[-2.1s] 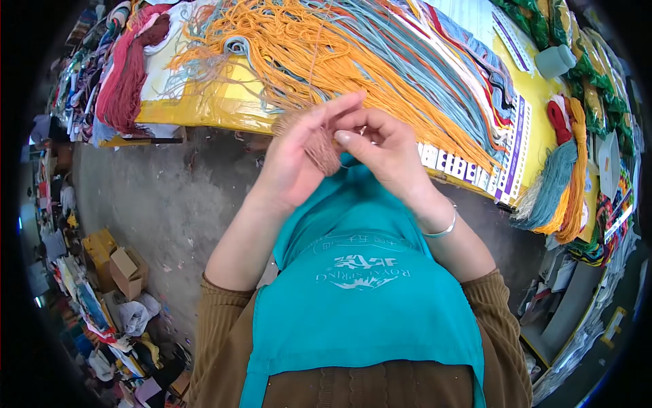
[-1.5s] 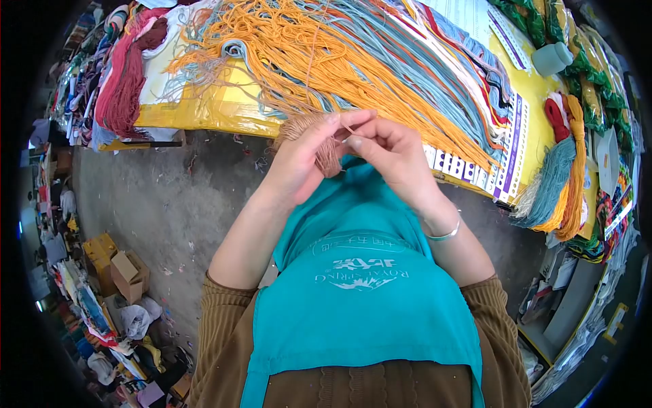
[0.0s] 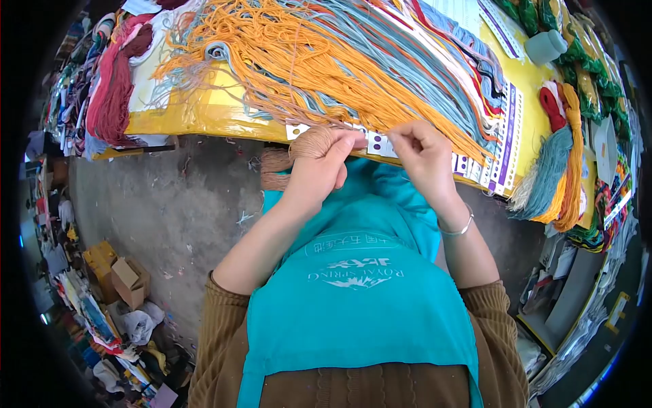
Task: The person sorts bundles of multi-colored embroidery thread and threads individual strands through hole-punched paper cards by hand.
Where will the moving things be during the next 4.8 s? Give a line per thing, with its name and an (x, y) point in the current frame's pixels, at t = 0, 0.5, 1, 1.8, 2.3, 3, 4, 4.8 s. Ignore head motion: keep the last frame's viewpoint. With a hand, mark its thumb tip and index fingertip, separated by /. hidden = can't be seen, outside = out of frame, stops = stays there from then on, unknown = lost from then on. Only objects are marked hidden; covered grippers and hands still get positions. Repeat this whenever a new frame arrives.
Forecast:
light brown thread bundle: (309, 144) (323, 136) (322, 126) (283, 158) (232, 119) (299, 146) (179, 135) (228, 166)
left hand: (353, 139)/(363, 141) (369, 139)/(374, 134) (362, 132)/(369, 138) (312, 92)/(298, 104) (220, 80)/(249, 69) (289, 98)/(331, 83) (147, 104)/(178, 72) (198, 124)/(247, 96)
right hand: (393, 137)/(394, 139) (391, 139)/(392, 137) (382, 141)/(387, 136) (390, 131)/(389, 122) (389, 133)/(388, 126) (337, 134)/(335, 130) (358, 115)/(357, 113) (263, 157)/(261, 148)

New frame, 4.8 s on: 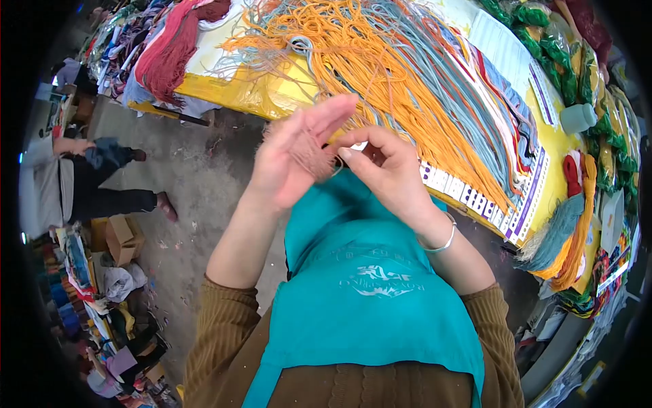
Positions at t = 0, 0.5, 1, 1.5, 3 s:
light brown thread bundle: (309, 153) (350, 162) (351, 156) (343, 139) (236, 168)
single light brown thread strand: hidden (375, 142) (385, 144) (397, 174) hidden
left hand: (296, 104)/(342, 97) (355, 126)/(391, 130) (372, 137)/(392, 130) (374, 138)/(384, 153) (168, 150)/(197, 82)
right hand: (344, 155)/(344, 147) (387, 147)/(386, 148) (401, 145)/(400, 144) (416, 174)/(414, 176) (626, 223)/(620, 217)

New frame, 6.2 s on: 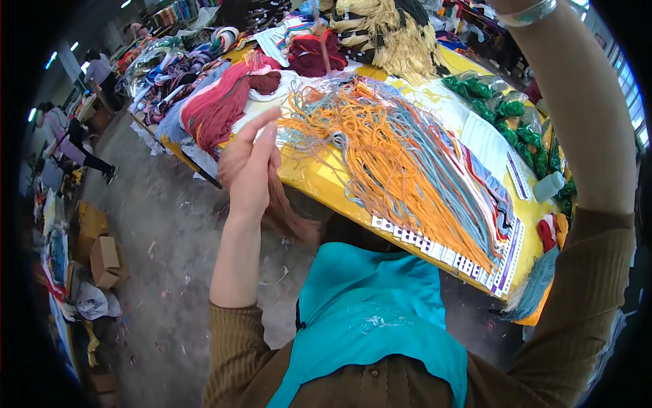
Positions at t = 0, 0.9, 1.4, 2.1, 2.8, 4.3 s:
light brown thread bundle: hidden hidden hidden (280, 151) (322, 206) (399, 240)
single light brown thread strand: hidden hidden hidden (365, 82) (402, 178) (484, 260)

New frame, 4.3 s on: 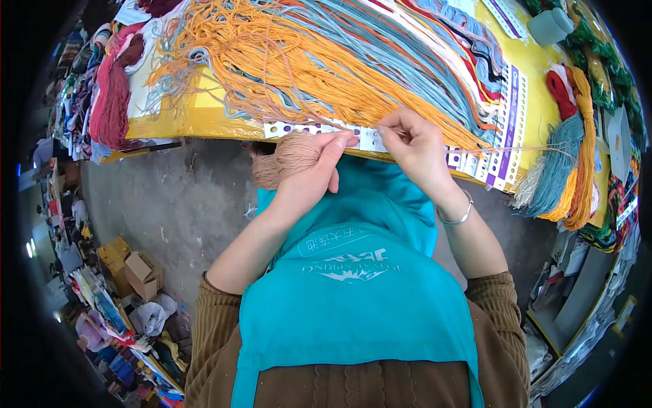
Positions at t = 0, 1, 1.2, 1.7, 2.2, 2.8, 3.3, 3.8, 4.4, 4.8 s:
light brown thread bundle: (292, 153) (306, 138) (307, 136) (297, 132) (292, 132) (300, 133) (302, 111) (170, 95) (240, 160) (249, 156)
single light brown thread strand: (458, 149) (471, 148) (473, 148) (473, 149) (475, 149) (476, 149) (455, 150) (272, 101) hidden hidden
left hand: (343, 141)/(354, 135) (361, 134)/(369, 137) (364, 135)/(368, 141) (351, 134)/(355, 137) (340, 128)/(343, 132) (355, 137)/(361, 152) (349, 118)/(340, 133) (135, 47)/(150, 37) (224, 119)/(276, 92) (229, 115)/(285, 92)
right hand: (382, 130)/(382, 130) (378, 136)/(377, 135) (374, 136)/(377, 135) (366, 141)/(377, 131) (361, 138)/(377, 131) (360, 130)/(378, 128) (367, 124)/(377, 119) (380, 131)/(376, 118) (260, 144)/(259, 139) (264, 133)/(261, 130)

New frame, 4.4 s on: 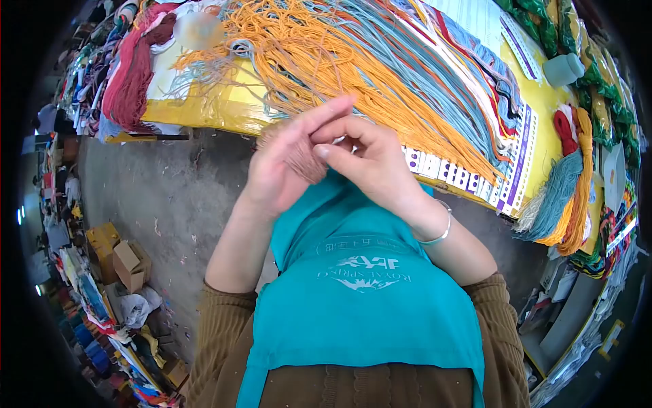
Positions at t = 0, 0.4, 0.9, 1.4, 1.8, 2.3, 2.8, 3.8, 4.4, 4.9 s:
light brown thread bundle: (304, 160) (310, 158) (172, 81) (138, 108) (245, 153) (278, 164) (289, 153) (299, 141) (303, 136) (304, 161)
left hand: (297, 116)/(347, 102) (302, 113)/(350, 104) (147, 24)/(158, 19) (115, 88)/(131, 70) (220, 111)/(267, 83) (266, 125)/(307, 102) (328, 142)/(354, 121) (318, 124)/(352, 147) (298, 108)/(357, 117) (285, 113)/(350, 106)
right hand: (324, 148)/(321, 143) (333, 138)/(328, 135) (398, 127)/(396, 126) (396, 127)/(395, 126) (285, 134)/(283, 126) (473, 82)/(389, 40) (486, 89)/(390, 37) (302, 248)/(252, 208) (305, 240)/(260, 199) (323, 155)/(325, 147)

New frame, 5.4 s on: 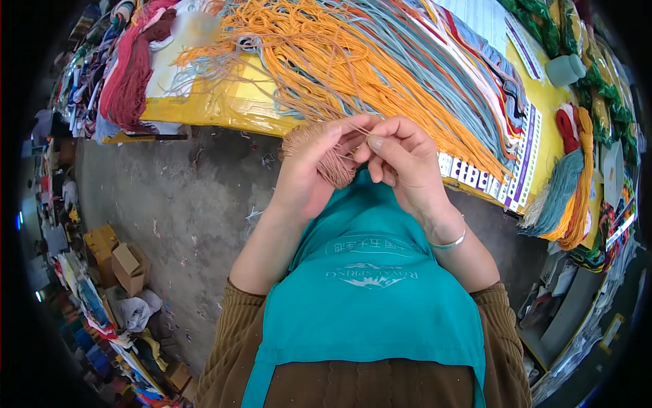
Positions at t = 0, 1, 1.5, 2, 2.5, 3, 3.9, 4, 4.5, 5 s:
light brown thread bundle: (331, 161) (198, 182) (375, 157) (373, 153) (383, 146) (393, 146) (221, 92) (232, 93) (372, 168) (369, 156)
left hand: (330, 125)/(367, 117) (118, 173)/(125, 130) (432, 163)/(435, 166) (417, 158)/(419, 154) (429, 154)/(432, 158) (439, 161)/(440, 172) (185, 43)/(198, 32) (212, 47)/(233, 37) (381, 123)/(411, 122) (393, 139)/(406, 123)
right hand: (375, 141)/(374, 139) (638, 184)/(637, 173) (442, 176)/(437, 158) (441, 156)/(442, 156) (441, 154)/(439, 154) (430, 154)/(438, 151) (448, 151)/(438, 140) (446, 152)/(438, 139) (384, 160)/(380, 154) (417, 152)/(413, 152)

